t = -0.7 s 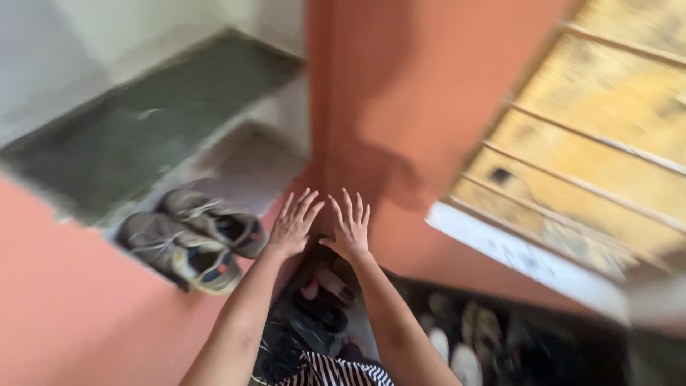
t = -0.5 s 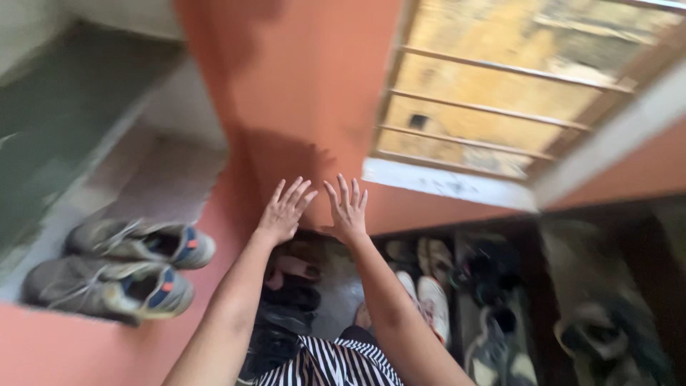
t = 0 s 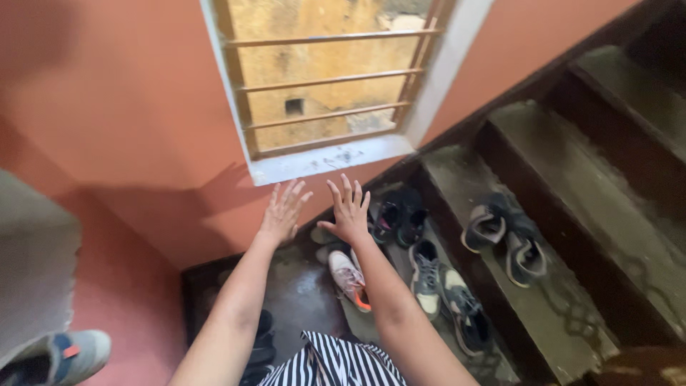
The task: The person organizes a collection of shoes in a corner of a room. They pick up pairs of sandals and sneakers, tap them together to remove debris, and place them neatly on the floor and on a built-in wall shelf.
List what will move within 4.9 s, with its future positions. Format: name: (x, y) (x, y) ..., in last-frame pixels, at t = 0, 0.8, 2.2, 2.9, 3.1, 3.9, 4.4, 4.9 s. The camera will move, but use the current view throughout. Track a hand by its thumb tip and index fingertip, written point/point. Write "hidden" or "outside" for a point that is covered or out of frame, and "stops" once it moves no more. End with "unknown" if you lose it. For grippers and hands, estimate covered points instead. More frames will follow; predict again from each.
dark blue-gray sneaker: (486, 223) (486, 223) (501, 205) (469, 209) (444, 200) (206, 270) (232, 261) (166, 277)
dark blue-gray sneaker: (524, 252) (524, 252) (545, 217) (510, 239) (497, 230) (428, 209) (255, 204) (317, 214)
left hand: (296, 228)/(309, 191) (371, 209)/(350, 208) (471, 245)/(482, 240) (436, 237)/(446, 228) (417, 221)/(424, 210) (193, 240)/(185, 261) (214, 239)/(207, 255) (152, 259)/(151, 272)
right hand: (320, 225)/(330, 181) (382, 208)/(397, 194) (506, 270)/(520, 254) (467, 273)/(475, 269) (448, 256)/(460, 256) (436, 204)/(426, 229) (275, 188)/(277, 199) (325, 195)/(325, 205)

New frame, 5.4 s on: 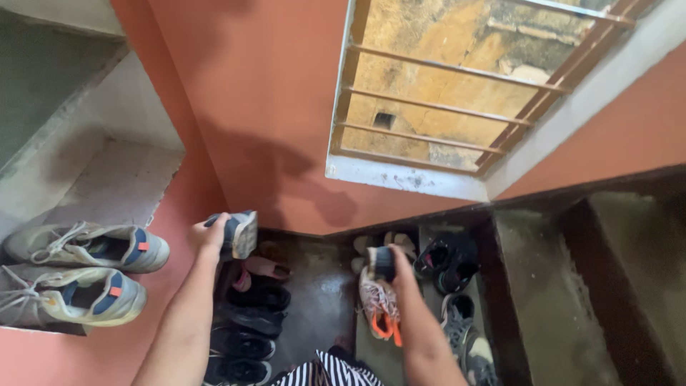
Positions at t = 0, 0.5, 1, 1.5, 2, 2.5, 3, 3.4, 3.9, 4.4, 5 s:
dark blue-gray sneaker: (237, 235) (295, 239) (211, 256) (276, 235) (222, 251) (251, 248) (257, 236) (242, 229) (230, 267) (244, 263) (278, 244)
dark blue-gray sneaker: (382, 263) (333, 238) (451, 288) (349, 243) (427, 272) (377, 244) (388, 246) (380, 261) (401, 259) (373, 255) (355, 244)
left hand: (227, 213)/(217, 222) (293, 218)/(283, 224) (226, 243)/(213, 241) (307, 254)/(304, 237) (251, 259)/(240, 241) (256, 255)/(245, 237) (275, 255)/(269, 242) (248, 247)/(245, 226) (263, 240)/(239, 242) (249, 241)/(252, 247) (288, 217)/(279, 224)
right hand: (389, 240)/(386, 248) (347, 227)/(341, 234) (442, 270)/(453, 280) (341, 262)/(353, 250) (395, 270)/(407, 261) (376, 254)/(391, 248) (366, 255)/(372, 244) (378, 263)/(392, 259) (421, 241)/(423, 255) (376, 239)/(385, 253) (367, 225)/(371, 235)

